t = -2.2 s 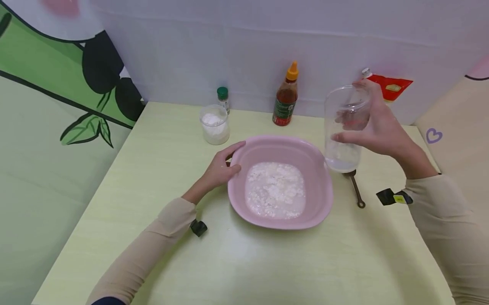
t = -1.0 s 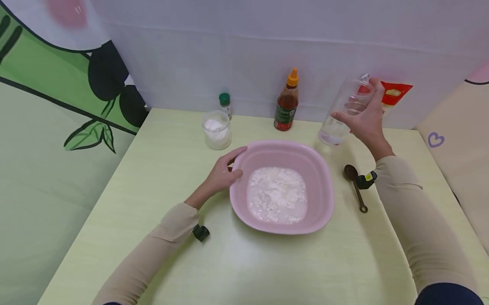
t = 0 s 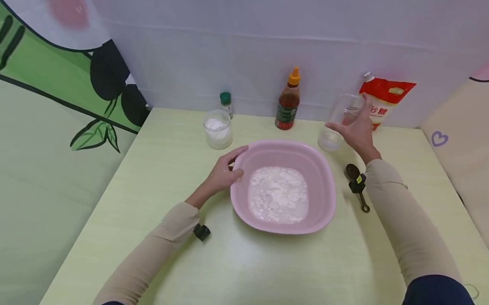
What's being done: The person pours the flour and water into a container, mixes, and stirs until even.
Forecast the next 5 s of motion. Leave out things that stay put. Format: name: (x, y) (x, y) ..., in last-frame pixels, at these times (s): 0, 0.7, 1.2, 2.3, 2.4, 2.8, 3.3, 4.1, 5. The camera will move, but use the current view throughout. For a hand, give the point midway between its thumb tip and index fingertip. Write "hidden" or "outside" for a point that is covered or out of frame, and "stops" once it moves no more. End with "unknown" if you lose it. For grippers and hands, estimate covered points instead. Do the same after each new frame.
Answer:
brown measuring spoon: (358, 189) (358, 189) (358, 189) (357, 185) (357, 185) (355, 184) (353, 182) (352, 166) (299, 171)
right hand: (337, 108) (354, 124) (349, 175) (349, 190) (348, 190) (346, 189) (345, 186) (346, 170) (299, 173)

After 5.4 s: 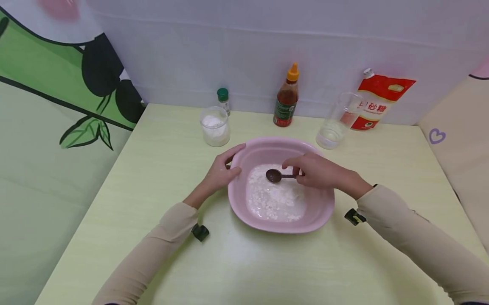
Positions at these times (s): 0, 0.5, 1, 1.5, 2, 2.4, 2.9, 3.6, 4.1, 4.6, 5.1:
brown measuring spoon: (287, 176) (282, 177) (282, 175) (282, 179) (283, 179) (283, 179) (272, 182) (294, 176) (279, 175) (289, 186) (291, 170)
right hand: (283, 173) (284, 175) (284, 173) (283, 176) (285, 175) (285, 176) (276, 180) (297, 173) (282, 172) (292, 180) (295, 162)

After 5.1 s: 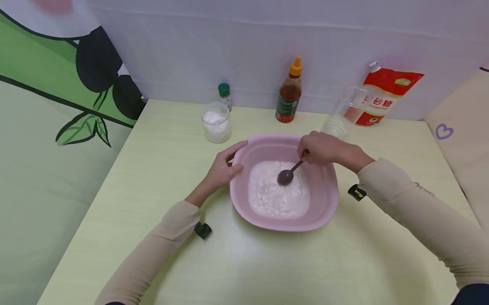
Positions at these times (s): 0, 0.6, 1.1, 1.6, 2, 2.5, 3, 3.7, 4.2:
brown measuring spoon: (294, 168) (285, 160) (279, 183) (298, 173) (282, 160) (286, 168) (279, 165) (293, 163) (271, 186)
right hand: (299, 160) (287, 159) (282, 176) (298, 166) (285, 158) (288, 164) (281, 165) (293, 163) (273, 185)

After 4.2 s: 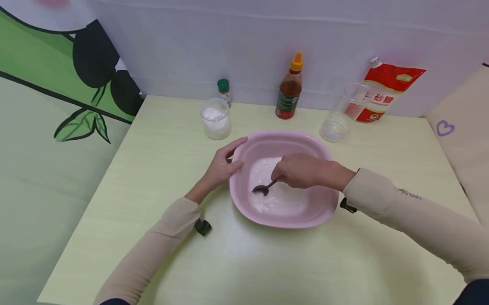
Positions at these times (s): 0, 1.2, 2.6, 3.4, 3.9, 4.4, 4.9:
brown measuring spoon: (270, 184) (290, 159) (282, 190) (281, 186) (299, 159) (290, 197) (296, 159)
right hand: (272, 183) (281, 161) (278, 186) (277, 183) (293, 162) (286, 189) (291, 160)

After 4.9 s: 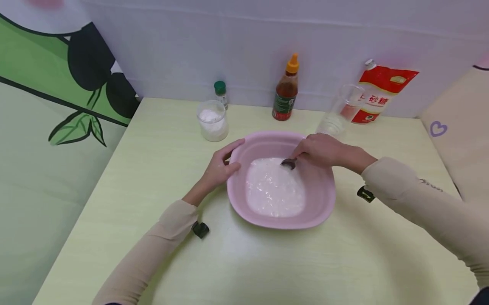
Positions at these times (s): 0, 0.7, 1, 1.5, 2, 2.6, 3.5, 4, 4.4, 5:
brown measuring spoon: (294, 160) (302, 173) (284, 155) (278, 195) (281, 160) (293, 182) (295, 168) (285, 194) (292, 166) (297, 185)
right hand: (289, 161) (296, 169) (279, 155) (273, 188) (276, 160) (288, 179) (291, 170) (281, 189) (288, 168) (292, 183)

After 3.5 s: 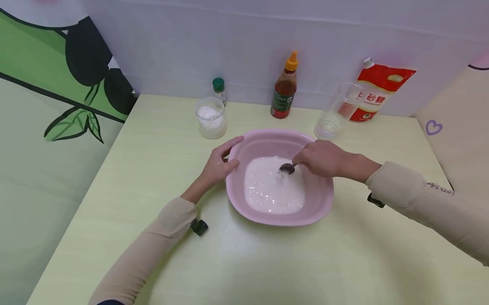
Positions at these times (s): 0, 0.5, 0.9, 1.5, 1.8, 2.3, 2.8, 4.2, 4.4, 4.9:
brown measuring spoon: (293, 165) (283, 191) (290, 164) (296, 182) (289, 163) (299, 188) (281, 164) (285, 190) (294, 164) (272, 193)
right hand: (290, 168) (280, 187) (287, 166) (291, 181) (285, 165) (293, 183) (278, 166) (279, 184) (287, 165) (268, 187)

